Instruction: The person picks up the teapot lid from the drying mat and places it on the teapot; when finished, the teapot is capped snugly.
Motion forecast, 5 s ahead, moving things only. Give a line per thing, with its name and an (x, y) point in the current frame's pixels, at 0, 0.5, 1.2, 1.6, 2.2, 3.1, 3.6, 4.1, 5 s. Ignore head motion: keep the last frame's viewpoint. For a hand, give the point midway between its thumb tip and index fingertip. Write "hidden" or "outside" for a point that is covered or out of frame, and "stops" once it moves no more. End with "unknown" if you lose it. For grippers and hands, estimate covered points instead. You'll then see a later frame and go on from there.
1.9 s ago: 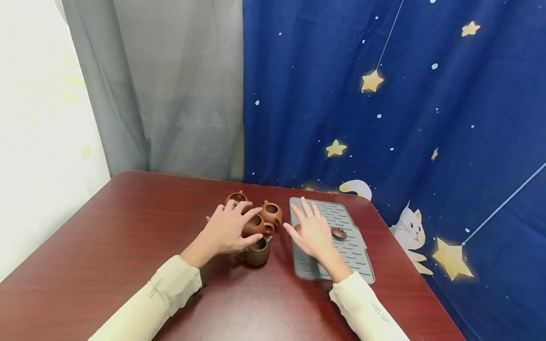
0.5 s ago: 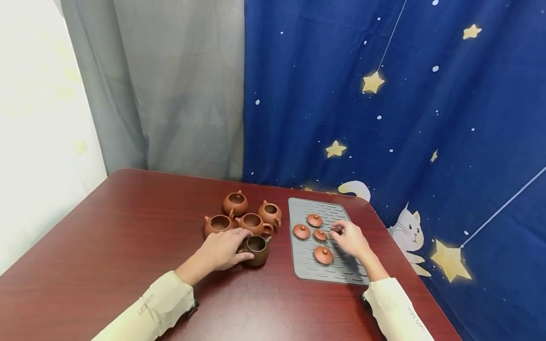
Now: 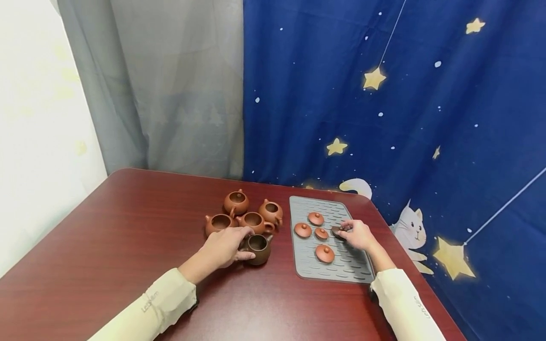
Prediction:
dark brown teapot lid: (339, 233) (338, 232) (336, 231) (332, 229) (317, 230) (290, 233) (275, 238) (264, 239) (256, 242)
right hand: (336, 231) (337, 233) (335, 231) (331, 227) (314, 228) (287, 231) (271, 236) (261, 237) (254, 239)

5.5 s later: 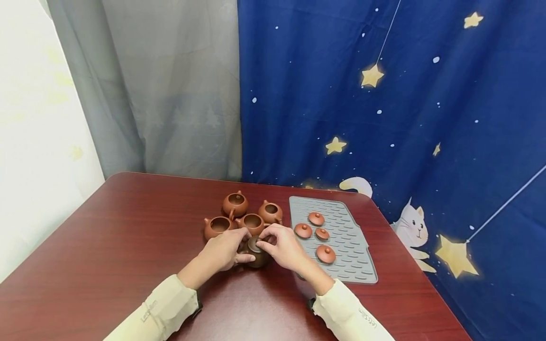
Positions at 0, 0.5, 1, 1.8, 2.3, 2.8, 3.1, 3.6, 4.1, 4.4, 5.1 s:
reddish clay teapot lid: (325, 254) (325, 254) (325, 254) (325, 254) (325, 254) (325, 253) (325, 254) (325, 254) (318, 250) (309, 242) (292, 232)
left hand: (247, 251) (246, 251) (246, 250) (240, 221) stops
right hand: (252, 242) (255, 244) (266, 247) (297, 249) (317, 247) (321, 252) (322, 253) (321, 253) (313, 248) (306, 241) (290, 229)

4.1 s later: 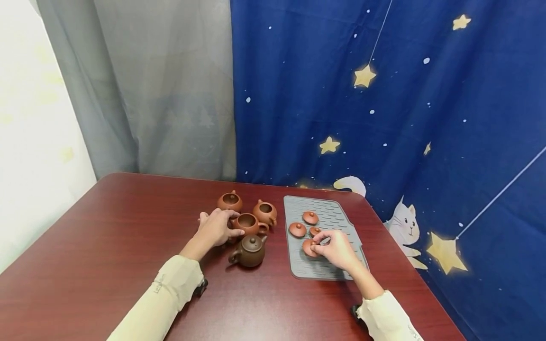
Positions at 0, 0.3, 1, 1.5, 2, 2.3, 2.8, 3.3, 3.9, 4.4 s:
reddish clay teapot lid: (311, 248) (303, 241) (286, 231) (276, 226) (267, 223) (264, 222) (256, 218) (252, 217) (247, 218) (245, 219)
right hand: (307, 247) (300, 240) (284, 228) (275, 225) (266, 221) (262, 219) (255, 217) (250, 216) (244, 217) (243, 217)

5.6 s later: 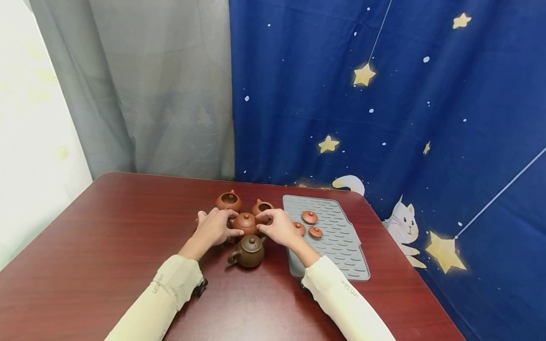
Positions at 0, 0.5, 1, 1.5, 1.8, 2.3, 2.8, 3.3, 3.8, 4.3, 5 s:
reddish clay teapot lid: (299, 229) (298, 229) (297, 229) (296, 230) (296, 229) (296, 229) (296, 229) (295, 229) (292, 225) (287, 223) (272, 222)
left hand: (236, 224) (235, 225) (235, 223) (217, 222) (207, 224) stops
right hand: (251, 223) (271, 225) (284, 226) (291, 225) (293, 226) (292, 228) (292, 228) (291, 227) (288, 224) (283, 221) (270, 219)

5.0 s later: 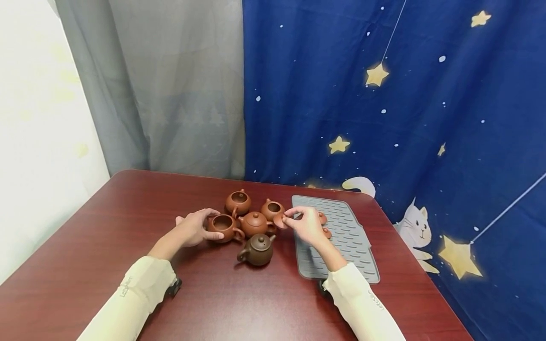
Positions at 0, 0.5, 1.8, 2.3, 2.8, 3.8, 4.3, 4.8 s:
reddish clay teapot lid: (281, 221) (273, 218) (249, 216) (239, 216) (233, 218) (224, 219) (220, 220) (218, 221)
right hand: (279, 218) (271, 215) (246, 213) (238, 215) (232, 216) (223, 217) (219, 218) (217, 218)

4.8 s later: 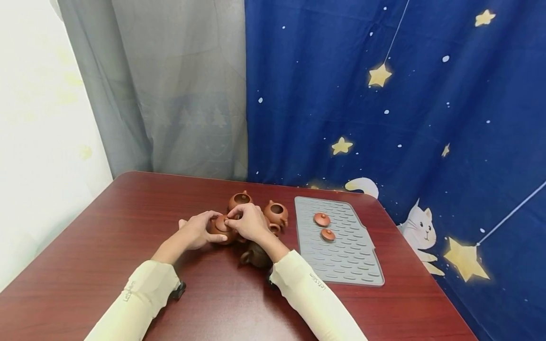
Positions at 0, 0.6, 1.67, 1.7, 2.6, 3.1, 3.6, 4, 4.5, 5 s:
left hand: (219, 226) (219, 226) (220, 226) (220, 226) (253, 209) (268, 206) (275, 205) (272, 208) stops
right hand: (220, 220) (221, 221) (263, 223) (264, 223) (300, 229) (318, 227) (322, 229) (324, 229) (325, 231) (323, 234)

